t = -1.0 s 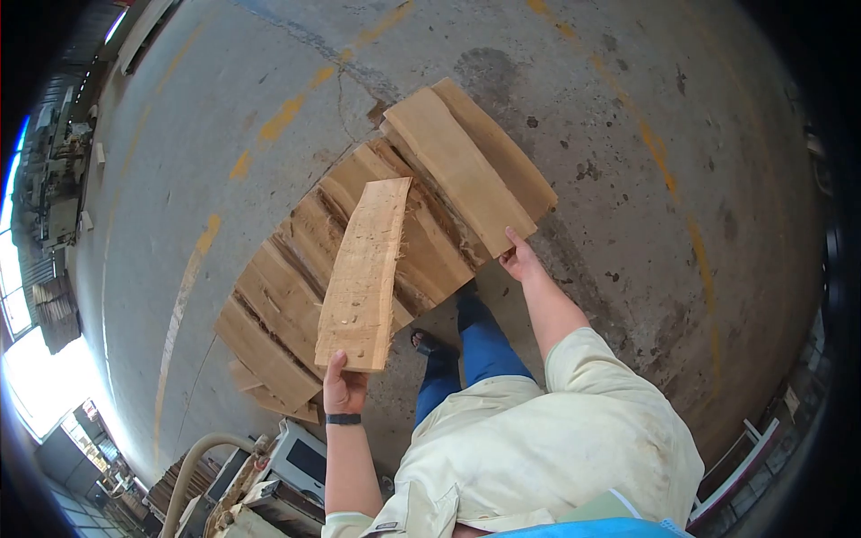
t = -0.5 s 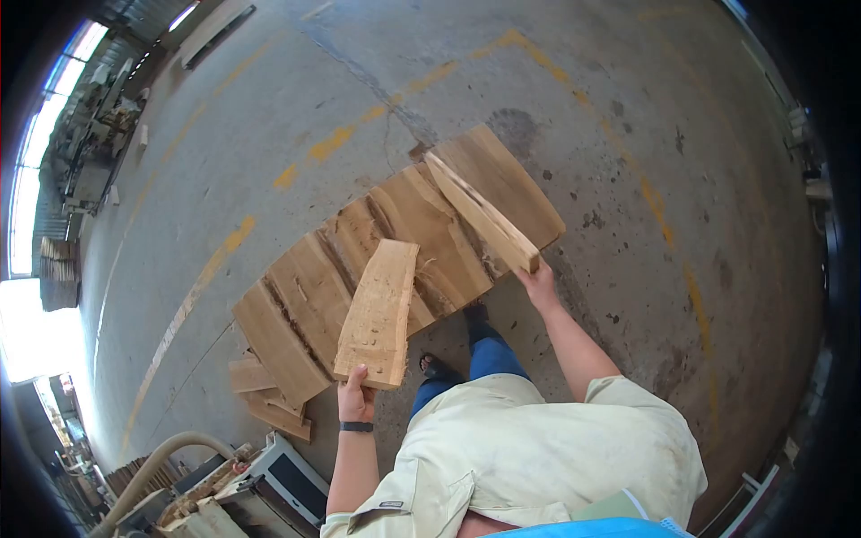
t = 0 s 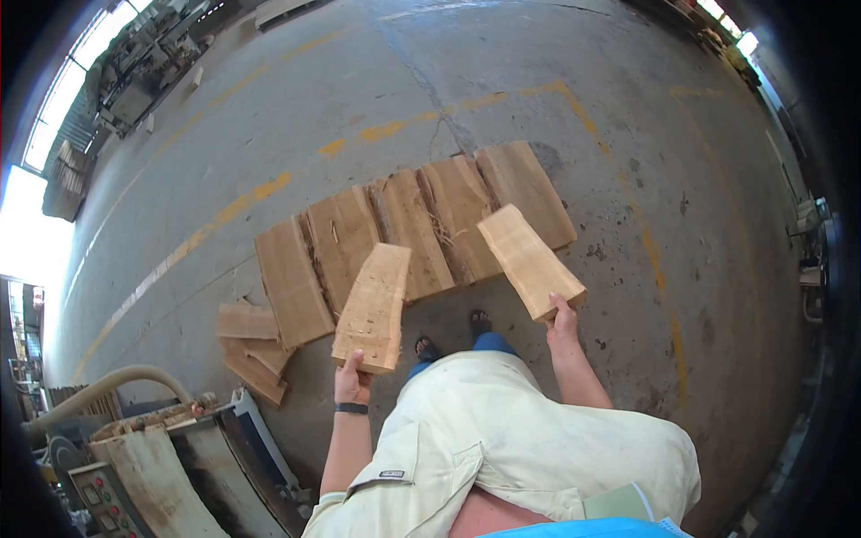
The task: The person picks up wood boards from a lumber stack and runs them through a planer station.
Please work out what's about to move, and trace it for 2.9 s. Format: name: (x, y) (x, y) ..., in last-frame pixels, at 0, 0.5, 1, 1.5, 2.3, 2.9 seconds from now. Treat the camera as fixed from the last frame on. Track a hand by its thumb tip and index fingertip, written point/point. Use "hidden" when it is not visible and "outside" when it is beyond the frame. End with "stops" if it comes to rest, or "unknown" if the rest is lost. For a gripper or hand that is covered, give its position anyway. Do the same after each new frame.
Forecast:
rough knotty wood board: (373, 307) (345, 389) (321, 537) outside (261, 518) (249, 515)
smooth wide wood board: (529, 260) (438, 286) (344, 466) (284, 510) (243, 490) (232, 492)
left hand: (362, 352)/(355, 341) (378, 452)/(365, 439) outside outside (297, 517)/(299, 510) (294, 513)/(280, 513)
right hand: (552, 295)/(556, 289) (522, 316)/(512, 298) (425, 468)/(412, 449) (324, 508)/(316, 493) (280, 485)/(285, 482) (272, 479)/(255, 482)

